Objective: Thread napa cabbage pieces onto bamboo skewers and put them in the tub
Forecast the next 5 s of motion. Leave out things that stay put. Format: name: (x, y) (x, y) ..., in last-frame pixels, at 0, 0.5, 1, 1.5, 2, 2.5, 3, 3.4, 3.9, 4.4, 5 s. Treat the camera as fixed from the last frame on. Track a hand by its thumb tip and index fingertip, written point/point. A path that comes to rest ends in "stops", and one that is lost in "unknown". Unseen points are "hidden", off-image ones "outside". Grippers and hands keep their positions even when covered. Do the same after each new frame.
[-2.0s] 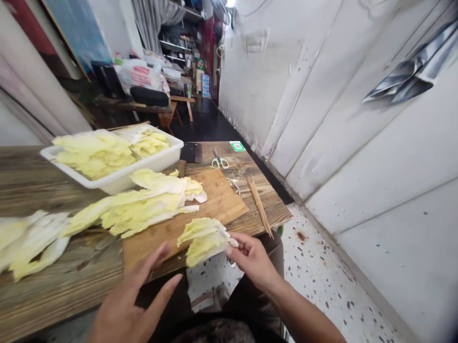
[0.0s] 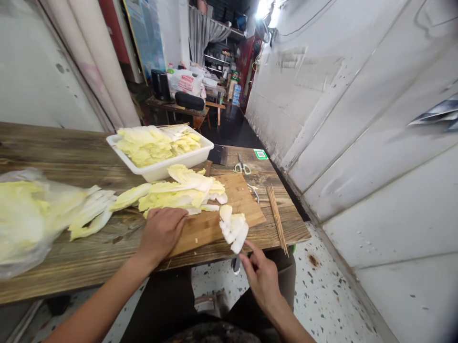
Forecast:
skewer loaded with cabbage: (233, 229) (256, 193) (202, 151) (165, 138) (137, 110) (145, 135) (155, 143) (148, 147) (146, 136) stops
bundle of bamboo skewers: (277, 219) (277, 219) (277, 219) (277, 219) (277, 219) (277, 219) (277, 219) (277, 219) (277, 219) (276, 202) (277, 217)
left hand: (188, 216)/(189, 216) (192, 223)/(194, 220) (190, 215)/(190, 205) (170, 159)/(167, 159) (106, 104)/(113, 108) (124, 119)/(125, 119) (161, 132)/(157, 127) (163, 145)/(160, 136) (173, 126)/(169, 116) (187, 216)/(198, 203) (187, 231)/(195, 226)
right hand: (241, 255)/(240, 243) (275, 216)/(262, 216) (227, 161)/(222, 170) (156, 174)/(155, 173) (234, 210)/(229, 205) (236, 210)/(230, 206) (235, 210)/(230, 206) (235, 211)/(229, 207) (234, 212)/(229, 209) (273, 208)/(270, 207) (275, 211)/(279, 209)

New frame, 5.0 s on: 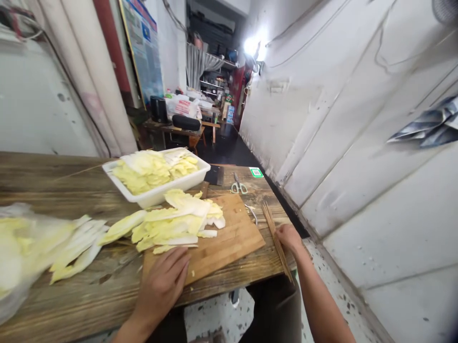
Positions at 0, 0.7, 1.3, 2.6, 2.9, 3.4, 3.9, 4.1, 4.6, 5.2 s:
bundle of bamboo skewers: (276, 238) (264, 214) (260, 215) stops
single bamboo skewer: hidden hidden hidden (235, 261) (229, 260) (237, 296) (236, 298) (237, 298) (238, 301) outside
broad napa cabbage piece: (179, 241) (179, 241) (179, 241) (176, 214) (178, 213) (182, 310) (184, 315) (186, 314) (187, 317) outside
left hand: (184, 263)/(193, 256) (186, 264)/(194, 258) (189, 265)/(195, 259) (185, 215)/(184, 215) (180, 215)/(180, 210) (201, 281)/(195, 280) (201, 283)/(197, 285) (204, 284)/(201, 286) (208, 287)/(204, 290) outside
right hand: (274, 232)/(277, 229) (264, 210)/(267, 206) (254, 196)/(258, 193) (247, 281)/(239, 264) (241, 280)/(230, 265) (247, 305)/(229, 290) (244, 303)/(229, 291) (243, 303)/(228, 291) (245, 306)/(229, 294) outside

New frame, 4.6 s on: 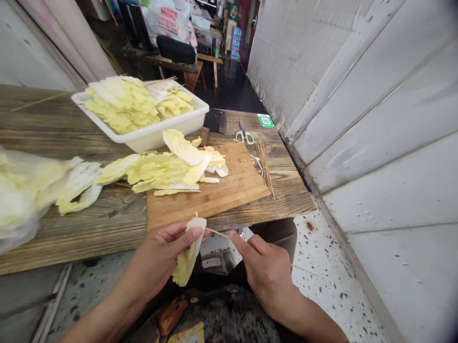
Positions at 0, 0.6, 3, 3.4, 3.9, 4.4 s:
single bamboo skewer: (240, 241) (233, 279) (239, 279) (233, 257) (228, 234) (239, 231)
broad napa cabbage piece: (189, 251) (203, 273) hidden (221, 270) (236, 248) (233, 247)
narrow napa cabbage piece: (180, 187) (180, 187) (180, 187) (180, 187) (180, 187) (190, 187)
left hand: (206, 229)/(206, 230) (196, 279)/(218, 276) unknown
right hand: (246, 246)/(231, 235) (253, 291)/(236, 276) (257, 288)/(244, 281) (229, 279)/(225, 271) (257, 256)/(246, 245) (255, 248)/(246, 243)

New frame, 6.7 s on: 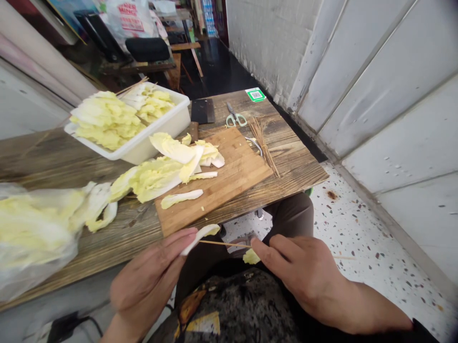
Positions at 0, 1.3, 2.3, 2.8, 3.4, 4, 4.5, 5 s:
single bamboo skewer: (243, 246) (247, 249) (239, 255) (236, 252) (233, 250) (299, 245) (252, 196) (260, 192)
broad napa cabbage piece: (251, 255) (256, 257) (247, 262) (245, 258) (234, 253) (229, 250) (235, 218) (246, 213)
narrow napa cabbage piece: (200, 237) (209, 248) (204, 255) (209, 255) (216, 256) (215, 249) (233, 205) (242, 202)
thin napa cabbage strip: (181, 198) (181, 198) (181, 198) (181, 198) (181, 198) (181, 198) (184, 195) (166, 197)
left hand: (183, 248)/(194, 233) (199, 254)/(210, 243) (191, 265)/(207, 252) unknown
right hand: (276, 254)/(253, 241) (272, 259)/(255, 245) (260, 262)/(244, 250) (259, 259)/(246, 249) (243, 253)/(244, 247) (243, 260)/(230, 245) (256, 205)/(263, 219) (264, 205)/(267, 215)

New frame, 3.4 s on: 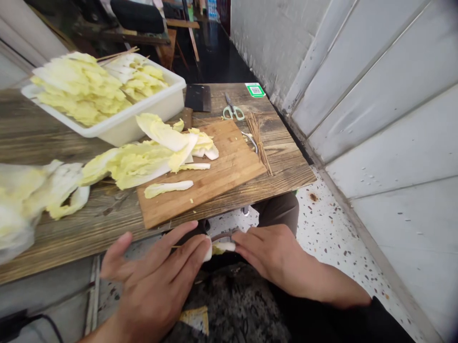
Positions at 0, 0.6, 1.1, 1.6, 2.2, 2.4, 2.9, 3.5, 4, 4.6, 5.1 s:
single bamboo skewer: (223, 244) (290, 241) (246, 192) (255, 188) (249, 194) (244, 202) (227, 216) (229, 219) (239, 231) stops
broad napa cabbage piece: (224, 247) (220, 245) (227, 212) (238, 208) (239, 209) (237, 212) (230, 229) (233, 231) (251, 239) (252, 239) (258, 239)
narrow napa cabbage piece: (208, 250) (209, 243) (228, 199) (240, 197) (240, 202) (237, 207) (230, 225) (232, 226) (247, 233) (248, 235) (250, 238)
thin napa cabbage strip: (168, 189) (168, 189) (179, 185) (167, 186) (184, 186) (179, 186) (182, 221) (187, 218) (200, 218) (204, 220) (204, 221)
right hand: (234, 248)/(235, 242) (234, 255)/(221, 239) (250, 201)/(255, 215) (257, 201)/(259, 211) (256, 207)/(253, 211) (256, 213)/(249, 212) (251, 227)/(243, 231) (254, 229)/(247, 232) (269, 242)/(259, 235) (271, 242)/(261, 234) (276, 244)/(265, 232)

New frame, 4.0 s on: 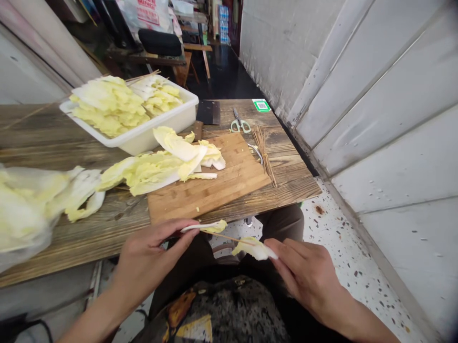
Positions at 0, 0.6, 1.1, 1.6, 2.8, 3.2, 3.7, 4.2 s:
single bamboo skewer: (243, 242) (245, 244) (244, 245) (245, 245) (246, 271) (249, 270) (252, 268) (254, 264)
broad napa cabbage piece: (255, 251) (256, 251) (262, 251) (262, 248) (278, 270) (278, 269) (279, 268) (277, 263)
narrow napa cabbage piece: (251, 245) (252, 247) (254, 250) (254, 248) (266, 272) (266, 271) (268, 269) (267, 265)
thin napa cabbage strip: (205, 227) (210, 229) (210, 230) (213, 232) (212, 253) (211, 253) (214, 252) (216, 251)
left hand: (198, 229)/(199, 225) (196, 236)/(207, 228) (196, 241)/(213, 232) (196, 245)/(213, 236) (184, 269)/(203, 258) (182, 267)/(201, 256) (185, 267)/(203, 257) (189, 271)/(205, 257)
right hand: (273, 255)/(263, 248) (275, 255)/(265, 246) (280, 258)/(269, 245) (281, 253)/(270, 245) (306, 277)/(282, 259) (304, 277)/(282, 260) (304, 275)/(285, 259) (305, 275)/(284, 255)

